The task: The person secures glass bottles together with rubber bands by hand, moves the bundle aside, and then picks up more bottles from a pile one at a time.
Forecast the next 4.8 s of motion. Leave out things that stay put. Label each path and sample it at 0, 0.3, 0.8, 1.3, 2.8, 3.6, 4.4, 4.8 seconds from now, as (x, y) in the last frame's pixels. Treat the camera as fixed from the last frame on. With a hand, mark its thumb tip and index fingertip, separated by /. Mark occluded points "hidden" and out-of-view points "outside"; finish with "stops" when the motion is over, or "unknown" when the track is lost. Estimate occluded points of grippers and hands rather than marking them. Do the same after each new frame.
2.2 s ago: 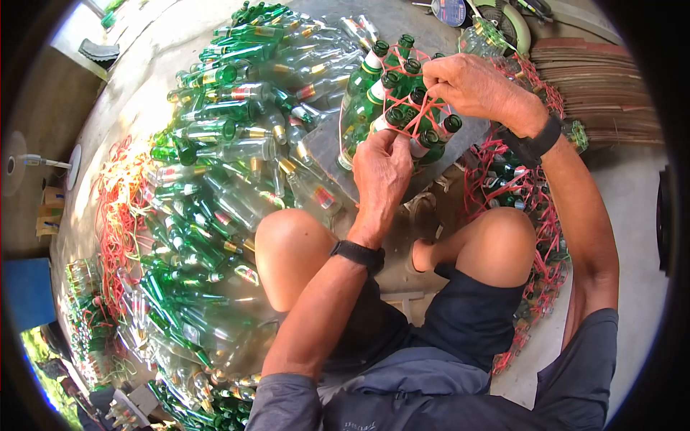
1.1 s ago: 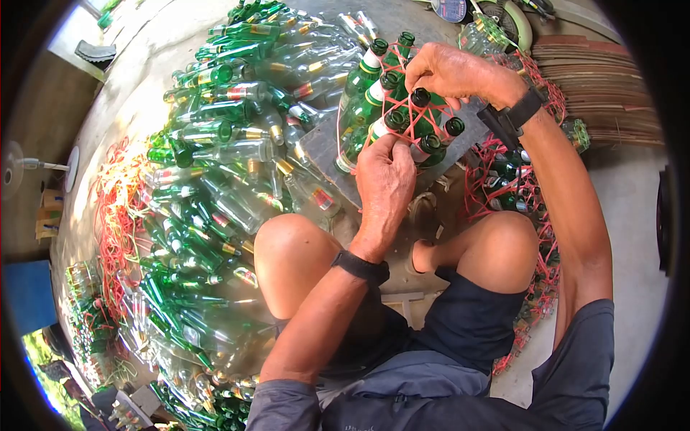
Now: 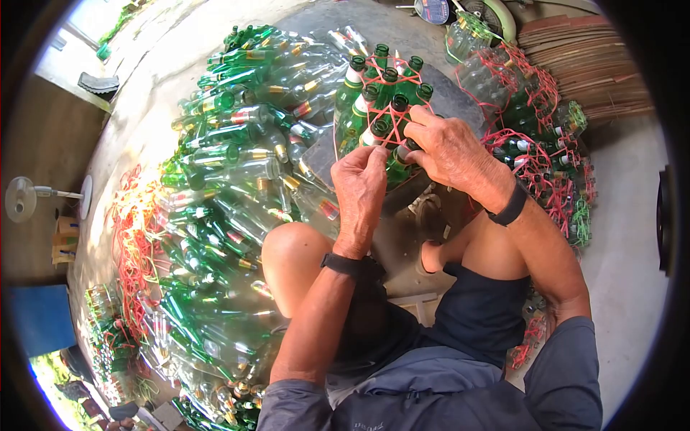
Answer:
bundle of green glass bottles: (377, 110) (378, 112) (382, 116) (383, 123) (393, 116) stops
red plastic tying strip: (394, 138) (399, 139) (407, 142) (402, 160) (416, 122) (415, 124) (411, 138) (413, 136)
left hand: (382, 149)/(389, 154) (394, 153)/(399, 158) (403, 160)/(410, 163) (401, 178)/(406, 186) (403, 131)/(408, 131) (403, 126)/(401, 127) (404, 129)/(404, 123) (408, 131)/(408, 129)
right hand: (414, 153)/(415, 137) (423, 151)/(428, 139) (435, 146)/(438, 133) (399, 160)/(409, 177) (422, 119)/(422, 130) (425, 115)/(423, 111) (418, 130)/(412, 123) (424, 128)/(414, 122)

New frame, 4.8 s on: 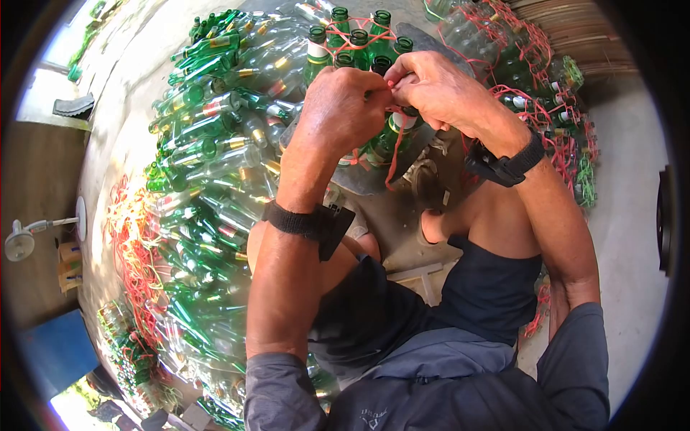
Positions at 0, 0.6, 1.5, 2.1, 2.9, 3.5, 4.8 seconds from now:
left hand: (386, 98)/(386, 95) (387, 94)/(384, 93) (376, 88)/(379, 84) (372, 88)/(371, 81) (374, 85)/(370, 81) (378, 88)/(382, 83) (382, 90)/(384, 87)
right hand: (405, 92)/(392, 87) (409, 93)/(398, 91) (394, 96)/(393, 89) (392, 98)/(392, 92) (392, 93)/(399, 86) (403, 97)/(406, 90) (391, 141)/(394, 139)

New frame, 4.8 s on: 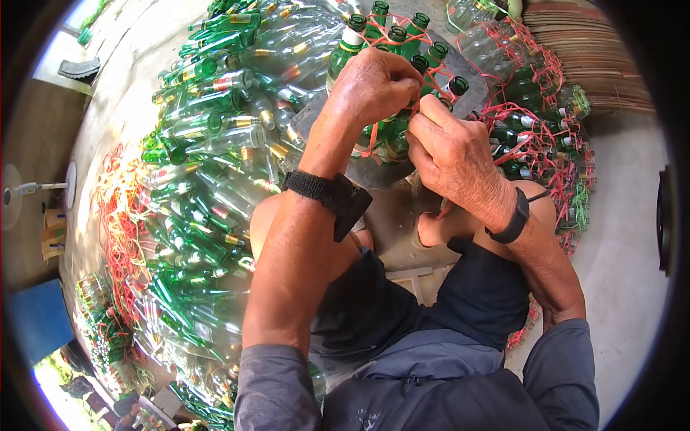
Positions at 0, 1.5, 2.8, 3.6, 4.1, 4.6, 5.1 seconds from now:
bundle of green glass bottles: (397, 84) (397, 81) (398, 99) (393, 95) (388, 89) (394, 92) (401, 92)
red plastic tying strip: (416, 106) (415, 111) (416, 117) (410, 106) (401, 98) (410, 107) (418, 111)
left hand: (414, 85)/(414, 83) (414, 94)/(414, 85) (408, 77)/(408, 67) (404, 73)/(400, 64) (392, 69)/(390, 62) (401, 74)/(400, 66) (412, 81)/(411, 70)
right hand: (418, 136)/(423, 134) (416, 147)/(422, 148) (520, 387)/(534, 383) (600, 324)/(603, 316) (620, 302)/(617, 302) (632, 300)/(632, 296) (612, 275)/(612, 271)

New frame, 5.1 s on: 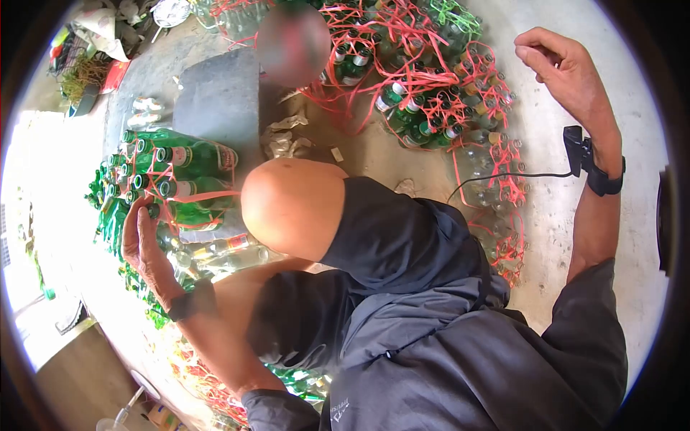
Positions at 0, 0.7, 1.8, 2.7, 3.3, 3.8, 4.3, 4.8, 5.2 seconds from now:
bunch of loose red plastic strips: (394, 70) (394, 70) (320, 77) (310, 70) outside (395, 28) (366, 19) (367, 16) (370, 7)
right hand: (520, 52)/(518, 48) (390, 119)/(385, 103) (335, 119)/(348, 90) (336, 85)/(340, 87) outside (398, 10)/outside (317, 63)/(301, 56) (312, 57)/(311, 56) outside

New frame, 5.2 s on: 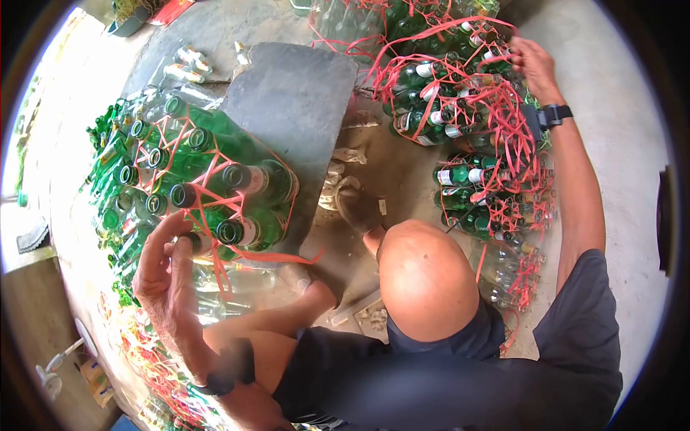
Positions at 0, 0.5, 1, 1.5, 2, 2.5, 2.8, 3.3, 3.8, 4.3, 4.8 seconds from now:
bundle of green glass bottles: (213, 181) (213, 181) (213, 181) (213, 181) (213, 181) (213, 181) (213, 181) (222, 180) (226, 196) (234, 195) (265, 198)
red plastic tying strip: (216, 248) (216, 248) (216, 248) (216, 248) (216, 248) (216, 248) (216, 248) (224, 234) (215, 246) (226, 246) (249, 251)
bunch of loose red plastic strips: (496, 92) (501, 114) (506, 116) (492, 97) (499, 95) (521, 183) stops
left hand: (181, 242)/(175, 214) (183, 242)/(176, 213) (183, 240)/(178, 213) (184, 243)/(175, 214) (183, 242)/(177, 215) (176, 244)/(173, 219) (162, 245)/(159, 222) (145, 256)/(143, 235) (132, 265)/(130, 243) stops
right hand: (514, 38)/(512, 42) (508, 97)/(509, 91) (429, 121)/(426, 117) (475, 74)/(475, 85) (488, 104)/(489, 111) (351, 159)/(336, 146) (202, 200)/(144, 209) (223, 191)/(151, 182) (213, 223)/(152, 195) (223, 214)/(169, 169) (251, 216)/(229, 158)

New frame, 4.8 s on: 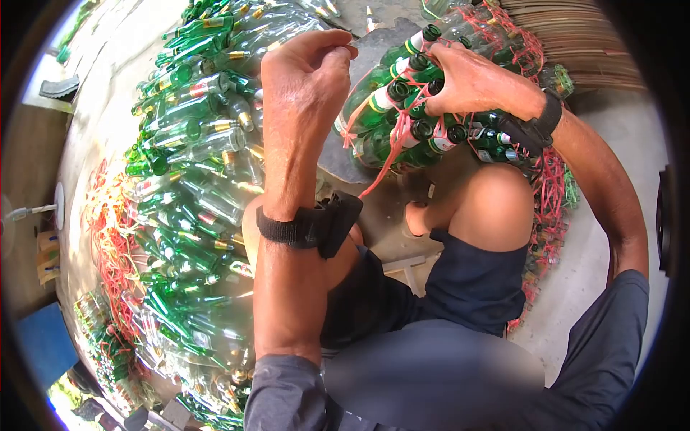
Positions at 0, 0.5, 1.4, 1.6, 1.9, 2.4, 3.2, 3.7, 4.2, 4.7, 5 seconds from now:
bundle of green glass bottles: (401, 108) (432, 113) (489, 141) (496, 151) (497, 162) (488, 174) (481, 183) (483, 181) (485, 179) (512, 183) (512, 183)
red plastic tying strip: (403, 121) (440, 127) (484, 155) (487, 163) hidden hidden hidden hidden hidden hidden hidden
left hand: (345, 47)/(348, 34) (356, 49)/(360, 37) (382, 64)/(388, 52) (385, 60)/(386, 49) (384, 60)/(387, 49) (382, 65)/(389, 55) (393, 68)/(393, 57) (395, 70)/(395, 61) (397, 73)/(397, 63) (378, 74)/(379, 65) (383, 75)/(379, 65)
right hand: (429, 96)/(429, 58) (468, 107)/(465, 83) (517, 147)/(523, 124) (516, 157)/(523, 133) (512, 175)/(517, 137) (498, 190)/(506, 157) (488, 198)/(495, 171) (494, 199)/(498, 171) (486, 205)/(496, 168) (526, 190)/(534, 168) (555, 406)/(584, 379)

